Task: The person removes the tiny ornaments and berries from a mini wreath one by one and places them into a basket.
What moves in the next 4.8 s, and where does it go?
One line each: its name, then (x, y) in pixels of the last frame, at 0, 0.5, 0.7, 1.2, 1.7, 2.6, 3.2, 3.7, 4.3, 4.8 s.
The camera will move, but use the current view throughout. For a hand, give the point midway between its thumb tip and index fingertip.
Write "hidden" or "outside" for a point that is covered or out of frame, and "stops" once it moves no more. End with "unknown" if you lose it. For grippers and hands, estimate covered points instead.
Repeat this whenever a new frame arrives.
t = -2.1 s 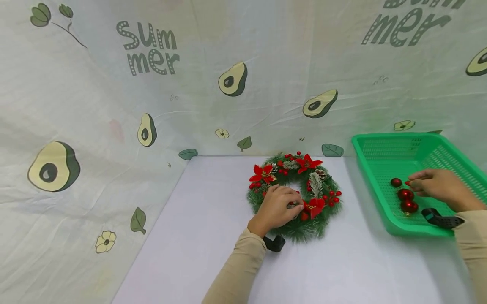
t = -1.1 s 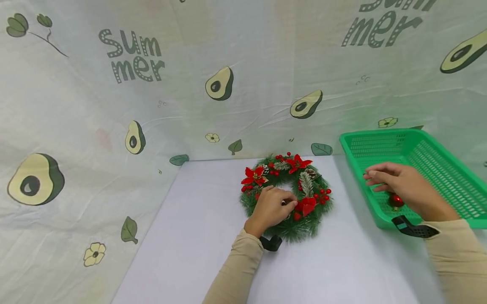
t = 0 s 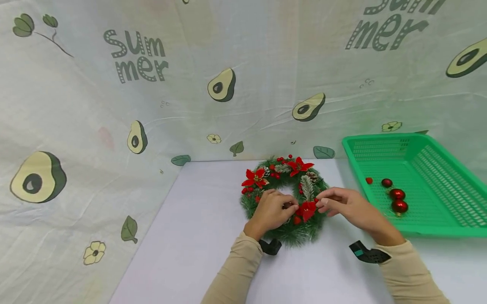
left hand: (301, 210) (301, 210) (301, 210) (297, 209) (296, 206) (284, 214) (281, 217) (275, 213) stops
right hand: (323, 201) (311, 214) (310, 216) (306, 216) (303, 218) (302, 223) (302, 224) (302, 225) (301, 225) (301, 221)

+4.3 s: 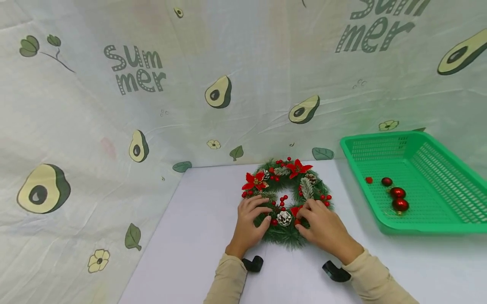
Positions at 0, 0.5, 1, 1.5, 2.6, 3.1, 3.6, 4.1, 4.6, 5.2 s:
small red berry ornament: (298, 221) (298, 217) (305, 215) (301, 211) (304, 208) (309, 203) (317, 196) (322, 192) (327, 190) (336, 187)
right hand: (301, 227) (301, 222) (301, 219) (303, 216) (307, 213) (310, 206) (319, 200) (325, 196) (329, 192) (340, 190)

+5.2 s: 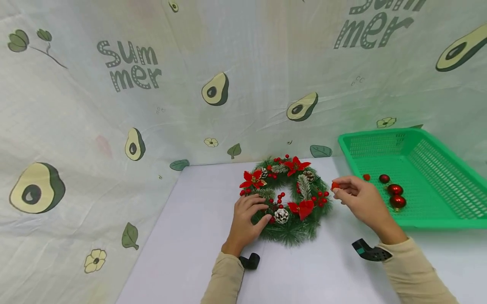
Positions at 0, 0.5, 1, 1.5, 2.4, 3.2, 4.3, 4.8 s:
small red berry ornament: (335, 185) (357, 181) (370, 171) (382, 162) (389, 157) (402, 157) (404, 163) (405, 167)
left hand: (271, 214) (260, 214) stops
right hand: (338, 188) (359, 183) (374, 172) (387, 163) (394, 158) (408, 156) (408, 162) (411, 165)

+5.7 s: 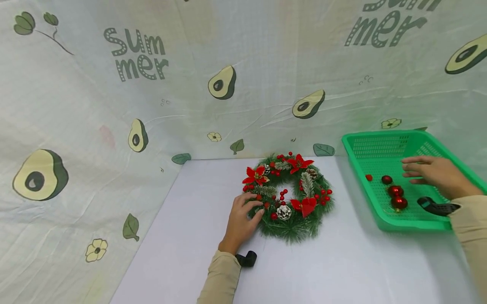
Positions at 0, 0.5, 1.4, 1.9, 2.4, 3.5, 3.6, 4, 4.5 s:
right hand: (409, 163) (373, 162) (313, 177) (289, 184) (279, 188) (270, 199) (269, 201) (269, 203) (269, 206)

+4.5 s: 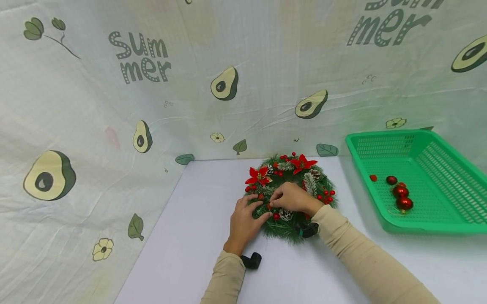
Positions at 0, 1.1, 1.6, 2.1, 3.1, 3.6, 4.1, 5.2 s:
small red berry ornament: (269, 207) (270, 206) (270, 207) (270, 207) (269, 208) (270, 202) (275, 194) (308, 179)
right hand: (272, 207) (273, 210) (272, 213) (274, 211) (270, 212) (270, 206) (274, 197) (309, 182)

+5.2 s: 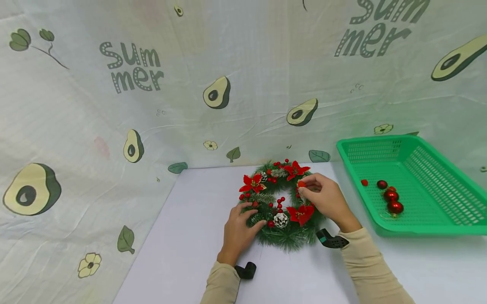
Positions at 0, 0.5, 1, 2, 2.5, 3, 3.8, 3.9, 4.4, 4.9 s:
small red berry ornament: (301, 184) (310, 181) (319, 178) (331, 173) (346, 173) (363, 174) (388, 173) (391, 173) (400, 175) (409, 177)
left hand: (262, 219) (262, 219) (262, 219) (262, 219) (263, 218) (262, 218) (262, 218) (262, 218) (262, 216) (254, 203)
right hand: (302, 187) (311, 184) (320, 180) (333, 174) (348, 175) (367, 176) (390, 175) (392, 175) (402, 176) (413, 178)

